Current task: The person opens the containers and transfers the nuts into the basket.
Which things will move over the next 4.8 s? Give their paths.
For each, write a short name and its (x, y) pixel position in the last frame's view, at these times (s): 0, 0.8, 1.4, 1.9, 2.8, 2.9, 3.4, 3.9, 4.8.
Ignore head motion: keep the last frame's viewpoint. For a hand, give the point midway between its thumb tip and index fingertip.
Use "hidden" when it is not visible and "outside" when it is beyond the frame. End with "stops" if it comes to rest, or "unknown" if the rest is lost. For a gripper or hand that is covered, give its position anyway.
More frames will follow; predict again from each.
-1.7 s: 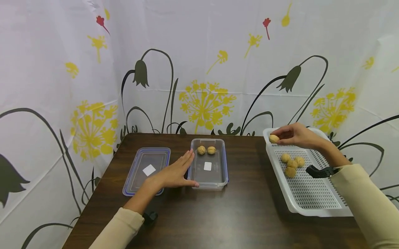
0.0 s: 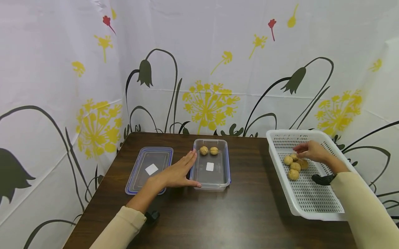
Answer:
walnut: (214, 151) (214, 151) (214, 151) (214, 151) (214, 151) (213, 151) (210, 151) (206, 158) (203, 167)
right hand: (285, 152) (257, 134) (232, 144) (215, 148) (203, 151) (203, 152) (200, 157) (198, 159) (195, 166)

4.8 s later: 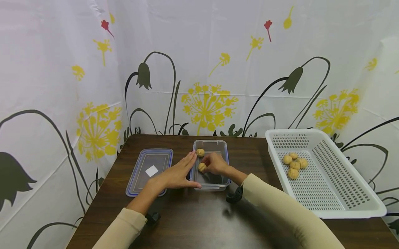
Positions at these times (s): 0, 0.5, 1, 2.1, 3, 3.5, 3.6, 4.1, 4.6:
walnut: (203, 167) (203, 167) (205, 164) (239, 153) (280, 142) (282, 146) (281, 148) (279, 151) (278, 151)
right hand: (195, 167) (195, 168) (198, 165) (230, 154) (270, 142) (272, 147) (271, 148) (269, 152) (272, 146)

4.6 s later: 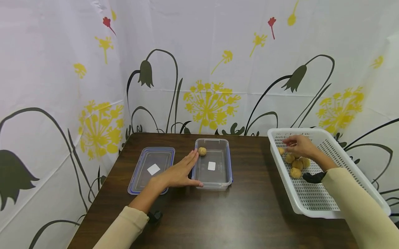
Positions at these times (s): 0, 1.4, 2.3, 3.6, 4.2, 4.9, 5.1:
right hand: (274, 145) (228, 139) (203, 150) (196, 153) (195, 158) stops

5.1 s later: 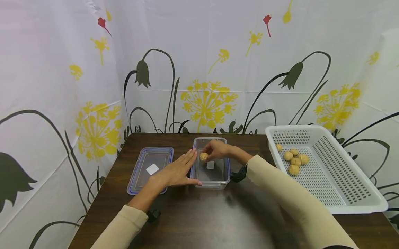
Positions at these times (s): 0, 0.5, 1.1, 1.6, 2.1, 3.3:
walnut: (204, 156) (207, 156) (219, 154) (239, 148) (260, 141) (296, 145)
right hand: (196, 157) (200, 156) (211, 155) (230, 149) (251, 142) (285, 145)

